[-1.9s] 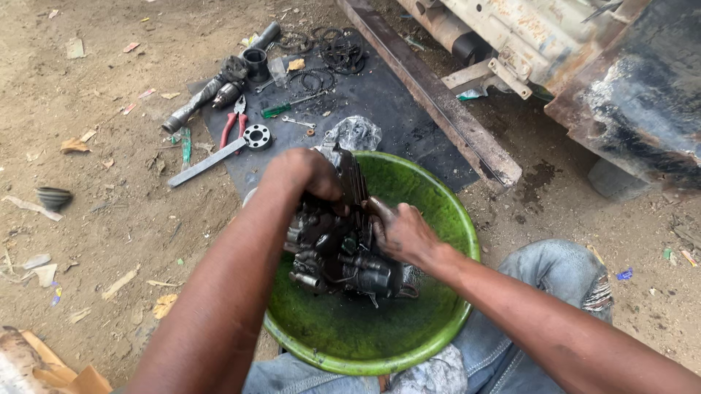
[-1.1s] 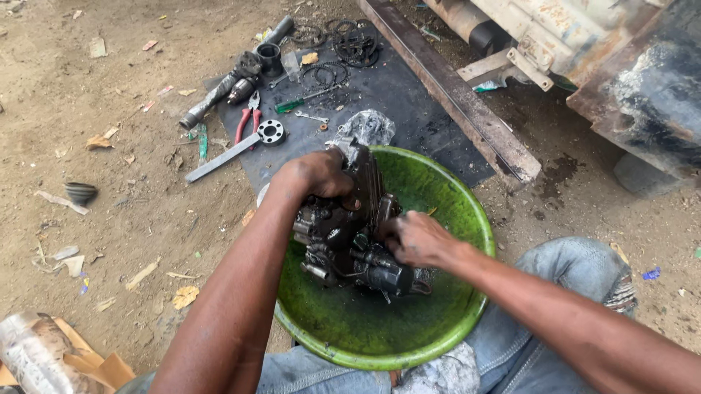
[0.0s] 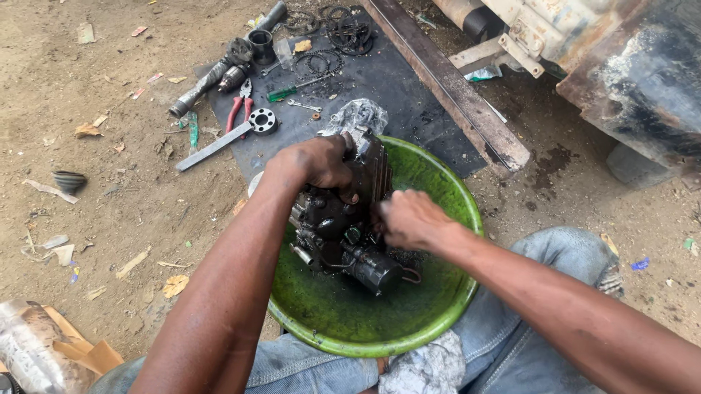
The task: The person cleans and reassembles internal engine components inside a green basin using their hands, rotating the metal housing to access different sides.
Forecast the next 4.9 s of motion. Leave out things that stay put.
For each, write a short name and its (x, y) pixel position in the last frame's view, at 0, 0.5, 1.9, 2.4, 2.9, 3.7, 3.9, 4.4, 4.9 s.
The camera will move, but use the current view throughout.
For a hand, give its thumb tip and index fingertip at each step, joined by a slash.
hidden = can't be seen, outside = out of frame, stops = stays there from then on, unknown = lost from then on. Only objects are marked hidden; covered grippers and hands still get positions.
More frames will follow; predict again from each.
dark oily rag: (379, 217) (380, 215) (364, 226) (369, 225) (372, 229) (372, 231) (368, 230) (371, 228) (378, 218)
left hand: (344, 185)/(338, 161) (339, 191)/(338, 156) (330, 187)/(337, 159) (328, 198)/(335, 160) (329, 200)/(335, 163) (327, 190)/(325, 163) (329, 191)/(329, 164) (322, 184)/(320, 166) (330, 189)/(319, 166)
right hand: (400, 226)/(401, 222) (395, 218)/(389, 210) (385, 233)/(364, 219) (382, 223)/(369, 222) (386, 225)/(366, 220) (391, 234)/(383, 232) (380, 231)/(369, 235) (385, 234)/(378, 226) (390, 225)/(382, 223)

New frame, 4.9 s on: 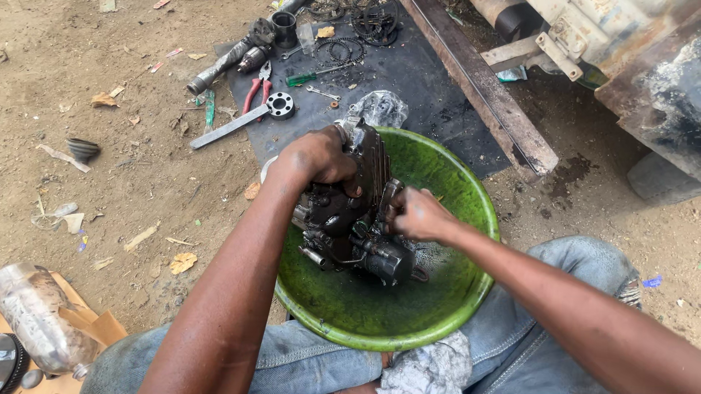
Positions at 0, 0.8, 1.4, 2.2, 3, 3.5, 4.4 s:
black metal engine housing: (348, 208) (346, 211) (319, 211) (317, 210) (322, 207) (322, 215) (314, 216)
dark oily rag: (393, 213) (389, 218) (404, 215) (408, 194) (415, 197) (354, 170) (331, 184)
left hand: (351, 180)/(340, 156) (347, 178)/(335, 163) (299, 201)/(286, 168) (296, 200)/(282, 174) (313, 197)/(300, 161) (303, 205)/(293, 167) (297, 205)/(294, 168)
right hand: (406, 221)/(397, 219) (401, 228)/(396, 229) (406, 199)/(405, 198) (407, 197)/(406, 168) (416, 173)/(409, 187) (344, 159)/(336, 165) (331, 196)/(326, 197)

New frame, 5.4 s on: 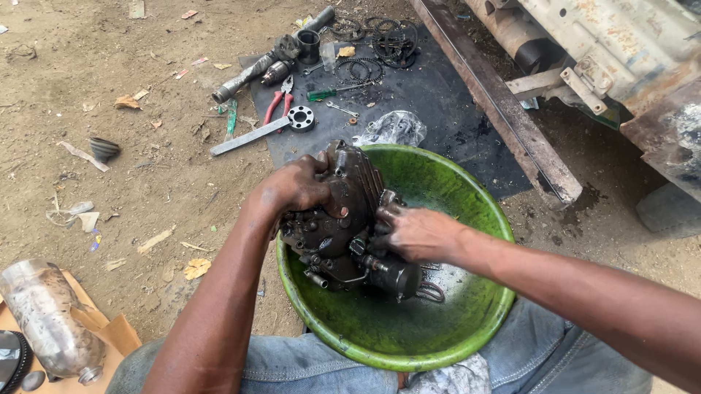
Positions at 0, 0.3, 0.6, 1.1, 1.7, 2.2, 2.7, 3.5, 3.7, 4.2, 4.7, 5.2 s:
black metal engine housing: (342, 224) (342, 223) (344, 222) (346, 224) (345, 225) (351, 224) (348, 220) (374, 226) (377, 231) (381, 233) (393, 237) (385, 235)
dark oily rag: (383, 228) (385, 240) (391, 237) (403, 234) (381, 215) (416, 195) (404, 216) (400, 196) (392, 221) (397, 239) (404, 191) (398, 200)
left hand: (332, 207)/(327, 173) (336, 207)/(330, 173) (338, 197)/(330, 175) (337, 199)/(326, 175) (347, 199)/(322, 182) (332, 216)/(325, 179) (318, 223)/(325, 171) (352, 216)/(361, 149) (363, 216)/(369, 154) (372, 214)/(386, 154) (393, 211)/(401, 146) (386, 211)/(387, 146)
right hand: (410, 235)/(386, 241) (410, 243)/(381, 242) (412, 248)/(417, 246) (419, 244)/(427, 246) (377, 231)/(372, 212) (420, 190)/(416, 185) (425, 236)/(421, 237) (398, 203)/(387, 187) (395, 224)/(383, 211) (403, 241)/(387, 229) (402, 195)/(393, 177) (396, 215)/(391, 186)

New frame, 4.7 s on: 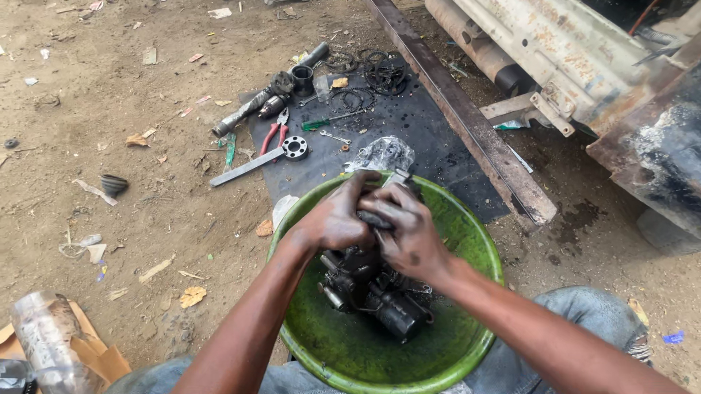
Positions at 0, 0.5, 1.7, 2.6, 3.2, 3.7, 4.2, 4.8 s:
dark oily rag: (375, 219) (370, 227) (391, 222) (382, 218) (399, 204) (391, 196) (430, 205) (403, 209)
left hand: (365, 238)/(374, 176) (358, 238)/(361, 176) (373, 161)/(354, 167) (356, 174)/(342, 171) (369, 212)/(363, 197) (366, 216)/(361, 200) (369, 217)/(366, 204) (357, 248)/(365, 211)
right hand: (373, 222)/(363, 206) (368, 242)/(364, 214) (377, 221)/(373, 211) (400, 229)/(371, 227) (414, 206)/(388, 198) (390, 194)/(388, 179) (421, 215)/(418, 207) (385, 225)/(384, 204)

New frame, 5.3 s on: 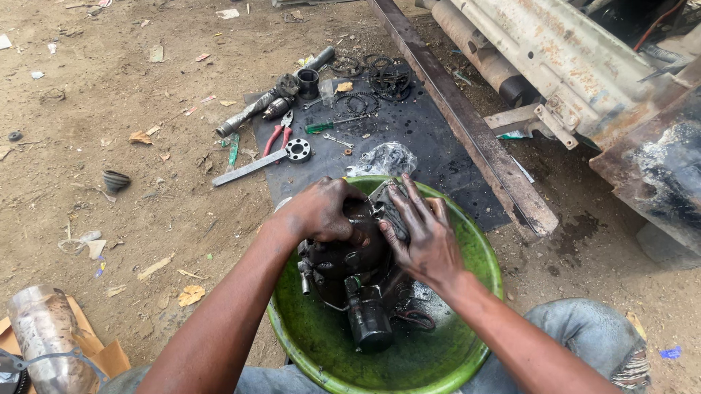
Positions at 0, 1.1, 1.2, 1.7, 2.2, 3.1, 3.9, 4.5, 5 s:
dark oily rag: (394, 219) (384, 223) (390, 233) (391, 240) (395, 220) (418, 241) hidden hidden (415, 258)
left hand: (357, 241)/(362, 203) (352, 233)/(340, 215) (353, 236)/(340, 211) (354, 237)/(333, 218) (355, 236)/(334, 221) (347, 231)/(353, 206) (357, 248)/(387, 203) (351, 224)/(368, 187) (379, 240)/(382, 189)
right hand: (385, 226)/(394, 192) (378, 221)/(381, 209) (380, 228)/(383, 218) (383, 240)/(387, 236) (390, 217)/(392, 215) (419, 249)/(412, 242) (369, 222)/(362, 221) (393, 255)/(393, 251) (416, 239)/(408, 251)

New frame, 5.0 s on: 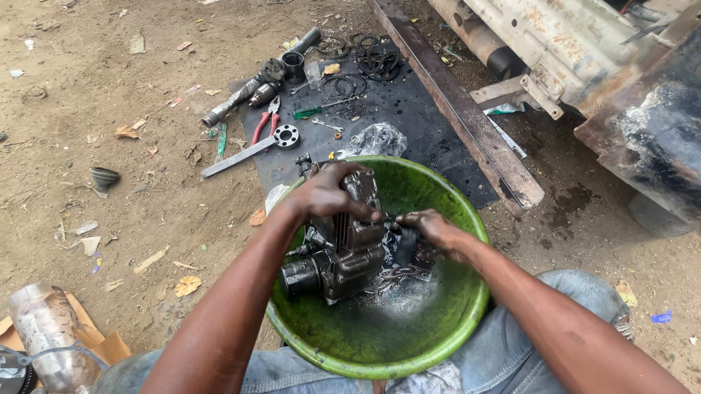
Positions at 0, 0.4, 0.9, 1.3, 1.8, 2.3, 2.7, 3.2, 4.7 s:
black metal engine housing: (340, 241) (349, 242) (343, 232) (345, 233) (348, 239) (344, 235) (341, 242) (335, 243) (341, 226)
dark oily rag: (406, 239) (416, 227) (413, 227) (385, 169) (385, 177) (385, 184) (399, 212) (360, 206) (399, 235)
left hand: (365, 220)/(368, 170) (399, 207)/(378, 175) (353, 166)/(332, 171) (353, 180)/(303, 150) (334, 215)/(320, 156) (356, 219)/(317, 158) (342, 225)/(312, 179) (337, 235)/(313, 187) (351, 194)/(286, 153)
right hand: (406, 220)/(400, 232) (409, 228)/(403, 219) (400, 208)/(403, 218) (349, 184)/(375, 187) (292, 144)/(330, 156) (361, 163)/(366, 160) (396, 211)/(394, 202) (359, 198)/(359, 208) (402, 234)/(418, 230)

